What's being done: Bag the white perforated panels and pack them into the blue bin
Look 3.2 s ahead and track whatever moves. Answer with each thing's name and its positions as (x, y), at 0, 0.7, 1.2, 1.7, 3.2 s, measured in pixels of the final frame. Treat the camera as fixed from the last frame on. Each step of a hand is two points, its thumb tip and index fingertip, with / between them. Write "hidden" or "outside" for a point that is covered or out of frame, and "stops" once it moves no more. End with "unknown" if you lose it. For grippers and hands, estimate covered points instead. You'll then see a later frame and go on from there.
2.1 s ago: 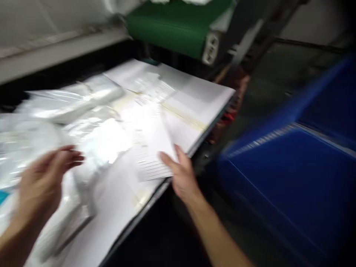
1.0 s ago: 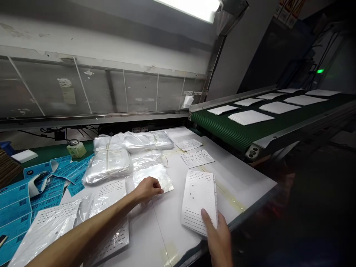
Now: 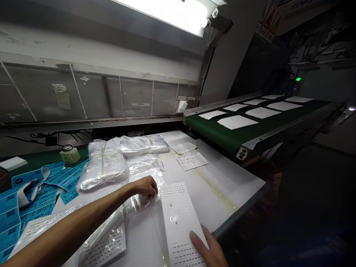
white perforated panel pair: (182, 226) (167, 227) (162, 211) (152, 188) (154, 202)
clear plastic bag: (144, 193) (145, 190) (145, 186) (150, 189) (154, 204)
left hand: (154, 194)/(156, 197) (156, 179)/(156, 182) (154, 181)/(154, 184) (162, 199)/(162, 203) (146, 216)/(151, 192)
right hand: (197, 227)/(194, 223) (178, 227)/(183, 215) (171, 203)/(173, 196) (160, 189)/(166, 182) (155, 220)/(154, 211)

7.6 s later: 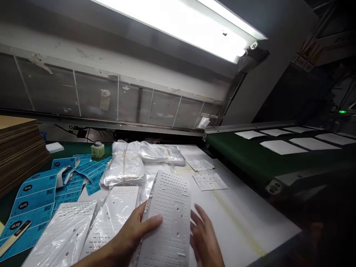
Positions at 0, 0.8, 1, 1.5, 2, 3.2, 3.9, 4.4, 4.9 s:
white perforated panel pair: (167, 220) (226, 216) (227, 225) (219, 230) (214, 241) (210, 241) (203, 248) (192, 257) (182, 242)
left hand: (165, 214)/(169, 201) (184, 232)/(178, 229) (182, 225)/(180, 228) (174, 211)/(172, 212) (178, 203)/(173, 209) (178, 212)/(174, 214) (175, 215)/(173, 217) (175, 202)/(175, 203) (174, 199)/(173, 201)
right hand: (195, 219)/(191, 203) (227, 221)/(234, 214) (235, 229)/(237, 221) (224, 228)/(224, 224) (225, 232)/(215, 223) (218, 233)/(212, 227) (209, 234)/(202, 229) (207, 256)/(205, 233) (194, 234)/(191, 214)

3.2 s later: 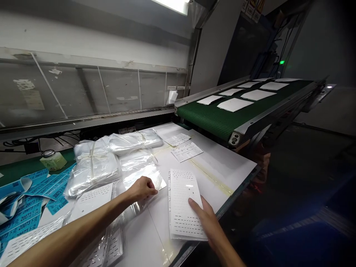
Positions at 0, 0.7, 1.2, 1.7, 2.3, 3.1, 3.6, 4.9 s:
white perforated panel pair: (187, 205) (181, 213) (170, 226) (157, 219) (153, 203) (153, 193) (159, 199) (75, 213)
clear plastic bag: (142, 185) (140, 190) (139, 185) (140, 186) (146, 187) (152, 182) (159, 196) (72, 218)
left hand: (156, 191)/(152, 195) (152, 196)/(151, 199) (150, 184)/(150, 185) (148, 182)/(148, 184) (146, 180)/(147, 182) (146, 188)/(148, 178) (145, 214)/(150, 187) (66, 201)/(78, 191)
right hand: (191, 196)/(188, 192) (183, 200)/(180, 197) (181, 221)/(181, 201) (167, 208)/(166, 190) (159, 196)/(165, 179) (166, 205)/(166, 196) (159, 215)/(156, 209) (92, 198)/(111, 177)

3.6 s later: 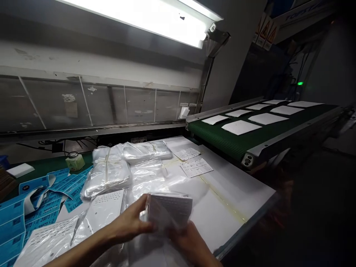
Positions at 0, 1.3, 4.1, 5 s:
white perforated panel pair: (169, 211) (96, 210) hidden (105, 216)
clear plastic bag: (169, 208) (94, 214) hidden (105, 218)
white perforated panel: (241, 127) (241, 127) (130, 167) (183, 208)
white perforated panel: (215, 119) (215, 119) hidden (181, 195)
left hand: (155, 224)/(161, 198) (92, 198)/(99, 191) (117, 151)/(122, 154) (171, 209)/(171, 189)
right hand: (167, 227)/(165, 222) (112, 199)/(126, 183) unknown

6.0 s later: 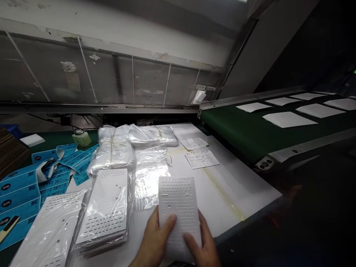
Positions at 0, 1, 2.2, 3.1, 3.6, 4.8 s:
white perforated panel: (179, 215) (199, 242) (185, 244) (181, 248) (171, 242) (165, 202)
white perforated panel: (179, 214) (199, 242) (185, 244) (181, 248) (171, 242) (165, 202)
clear plastic bag: (150, 184) (156, 181) (156, 186) (157, 185) (161, 187) (165, 196)
left hand: (176, 215)/(174, 204) (161, 196)/(160, 200) (161, 198)/(160, 200) (163, 192)/(162, 195) (167, 184)/(166, 187) (165, 181)/(161, 179)
right hand: (189, 228)/(192, 209) (215, 247)/(211, 231) (200, 244)/(196, 227) (193, 248)/(193, 230) (182, 253)/(188, 227) (176, 195)/(173, 193)

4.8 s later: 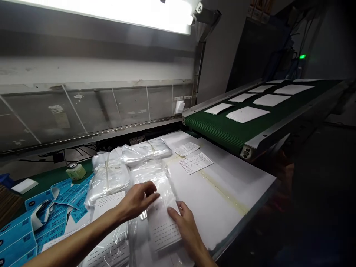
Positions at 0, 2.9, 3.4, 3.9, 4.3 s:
white perforated panel: (162, 214) hidden hidden hidden (99, 197)
white perforated panel: (162, 214) hidden hidden hidden (99, 197)
clear plastic bag: (160, 208) hidden hidden hidden (98, 199)
clear plastic bag: hidden hidden (173, 145) (161, 139) (164, 171)
right hand: (171, 204)/(169, 203) (137, 167)/(143, 160) (168, 143)/(168, 141) (162, 135)/(161, 139) (166, 176)/(166, 178)

